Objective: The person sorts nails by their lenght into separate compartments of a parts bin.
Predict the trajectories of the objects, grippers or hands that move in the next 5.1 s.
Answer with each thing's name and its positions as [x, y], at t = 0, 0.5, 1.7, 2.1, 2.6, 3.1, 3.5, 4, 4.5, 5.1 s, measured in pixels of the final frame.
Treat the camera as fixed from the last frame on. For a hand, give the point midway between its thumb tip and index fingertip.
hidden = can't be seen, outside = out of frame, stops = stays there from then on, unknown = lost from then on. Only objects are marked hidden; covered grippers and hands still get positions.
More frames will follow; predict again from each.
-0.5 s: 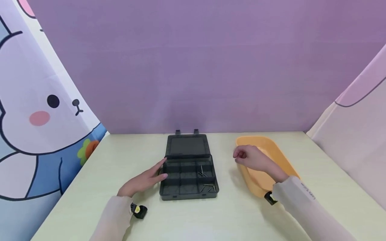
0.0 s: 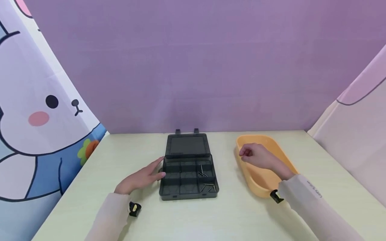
right hand: [241, 158] [249, 154] [247, 130] [241, 127] unknown

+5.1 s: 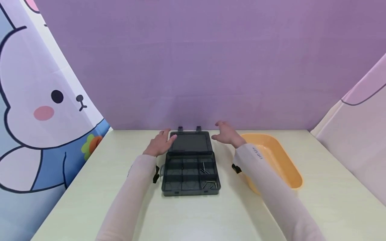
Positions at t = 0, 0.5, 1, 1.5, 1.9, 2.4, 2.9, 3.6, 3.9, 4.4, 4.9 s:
dark gray plastic parts bin with hinged lid: [191, 164] [191, 164] [191, 164] [190, 163] [191, 162] [190, 162] [189, 160] [191, 157] [192, 159] [194, 156] [196, 155]
left hand: [171, 133] [172, 137] [171, 138] [169, 135] [167, 133] [164, 133] [162, 132] [162, 131] [163, 132] stops
right hand: [212, 131] [209, 140] [207, 141] [206, 139] [203, 144] [202, 148] [202, 145] [207, 140] [211, 142] [214, 139] [219, 132]

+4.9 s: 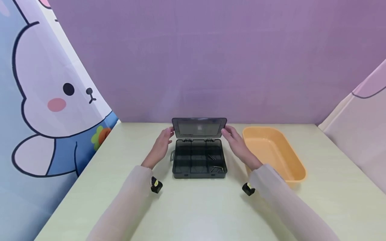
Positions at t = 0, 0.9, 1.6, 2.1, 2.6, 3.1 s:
dark gray plastic parts bin with hinged lid: [199, 149] [197, 154] [192, 162] [193, 163] stops
left hand: [170, 127] [172, 148] [170, 172] [172, 172] [173, 172] [180, 172]
right hand: [223, 128] [220, 147] [212, 166] [210, 172] [211, 172] [206, 174]

